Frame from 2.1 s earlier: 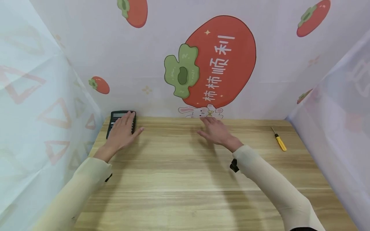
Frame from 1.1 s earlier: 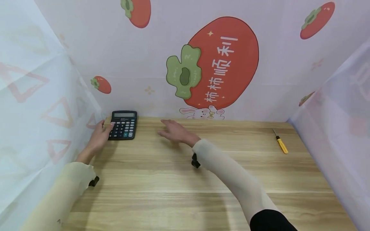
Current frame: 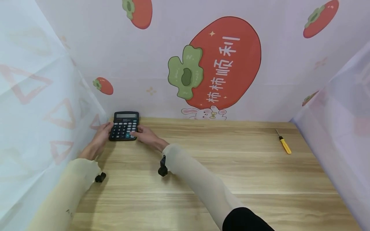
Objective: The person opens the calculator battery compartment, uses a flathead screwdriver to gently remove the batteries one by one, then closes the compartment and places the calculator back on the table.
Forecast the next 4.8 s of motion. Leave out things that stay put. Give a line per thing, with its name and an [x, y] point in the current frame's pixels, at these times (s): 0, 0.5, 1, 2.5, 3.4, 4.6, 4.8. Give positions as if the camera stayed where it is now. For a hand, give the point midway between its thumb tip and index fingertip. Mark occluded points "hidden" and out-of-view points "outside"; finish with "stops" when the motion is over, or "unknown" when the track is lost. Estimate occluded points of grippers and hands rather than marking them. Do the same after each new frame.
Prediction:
black desktop calculator: [124, 126] [125, 128] [128, 132] [152, 131] [169, 134] [190, 139] [191, 138]
left hand: [105, 122] [105, 123] [111, 125] [135, 129] [152, 132] [174, 138] [175, 138]
right hand: [130, 129] [130, 129] [134, 131] [158, 132] [176, 134] [197, 139] [198, 139]

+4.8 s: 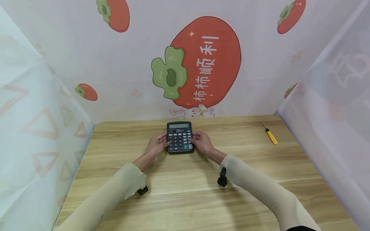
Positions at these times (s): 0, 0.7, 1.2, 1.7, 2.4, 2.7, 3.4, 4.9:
left hand: [165, 138] [166, 138] [166, 138] [167, 139] [163, 135] [158, 133] [164, 132] [170, 133]
right hand: [187, 138] [188, 138] [188, 139] [188, 138] [191, 134] [193, 132] [190, 132] [188, 133]

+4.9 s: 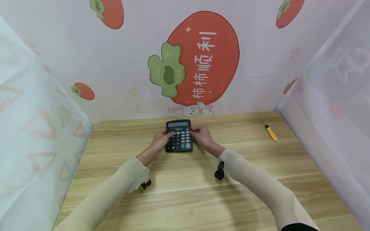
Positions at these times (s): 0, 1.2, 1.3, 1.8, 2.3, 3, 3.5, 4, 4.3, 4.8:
black desktop calculator: [179, 136] [177, 130] [176, 130] [176, 128] [176, 126] [174, 126] [176, 128] [177, 130] [178, 131] [180, 132]
left hand: [169, 132] [174, 127] [174, 127] [175, 124] [174, 124] [171, 118] [174, 117] [176, 127] stops
right hand: [187, 131] [183, 125] [182, 125] [181, 123] [178, 123] [174, 127] [175, 128] [177, 130] [178, 130] [180, 128]

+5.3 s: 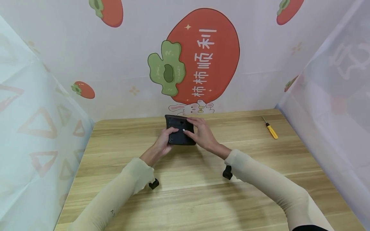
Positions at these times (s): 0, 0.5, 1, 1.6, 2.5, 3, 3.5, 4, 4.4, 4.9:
left hand: [176, 126] [175, 126] [177, 127] [178, 128] [179, 131] stops

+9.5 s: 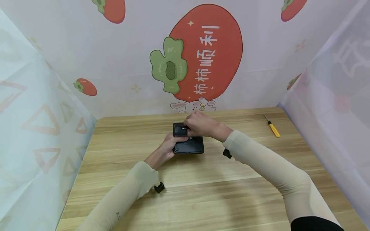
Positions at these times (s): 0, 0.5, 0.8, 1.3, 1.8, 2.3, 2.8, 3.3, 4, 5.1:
small black battery cover: [186, 128] [185, 127] [184, 127] [184, 126] [183, 125] [183, 124] [190, 120] [203, 118] [218, 119] [233, 125]
right hand: [185, 129] [184, 129] [183, 129] [182, 129] [182, 128] [183, 126] [191, 123] [202, 121] [217, 121] [232, 127]

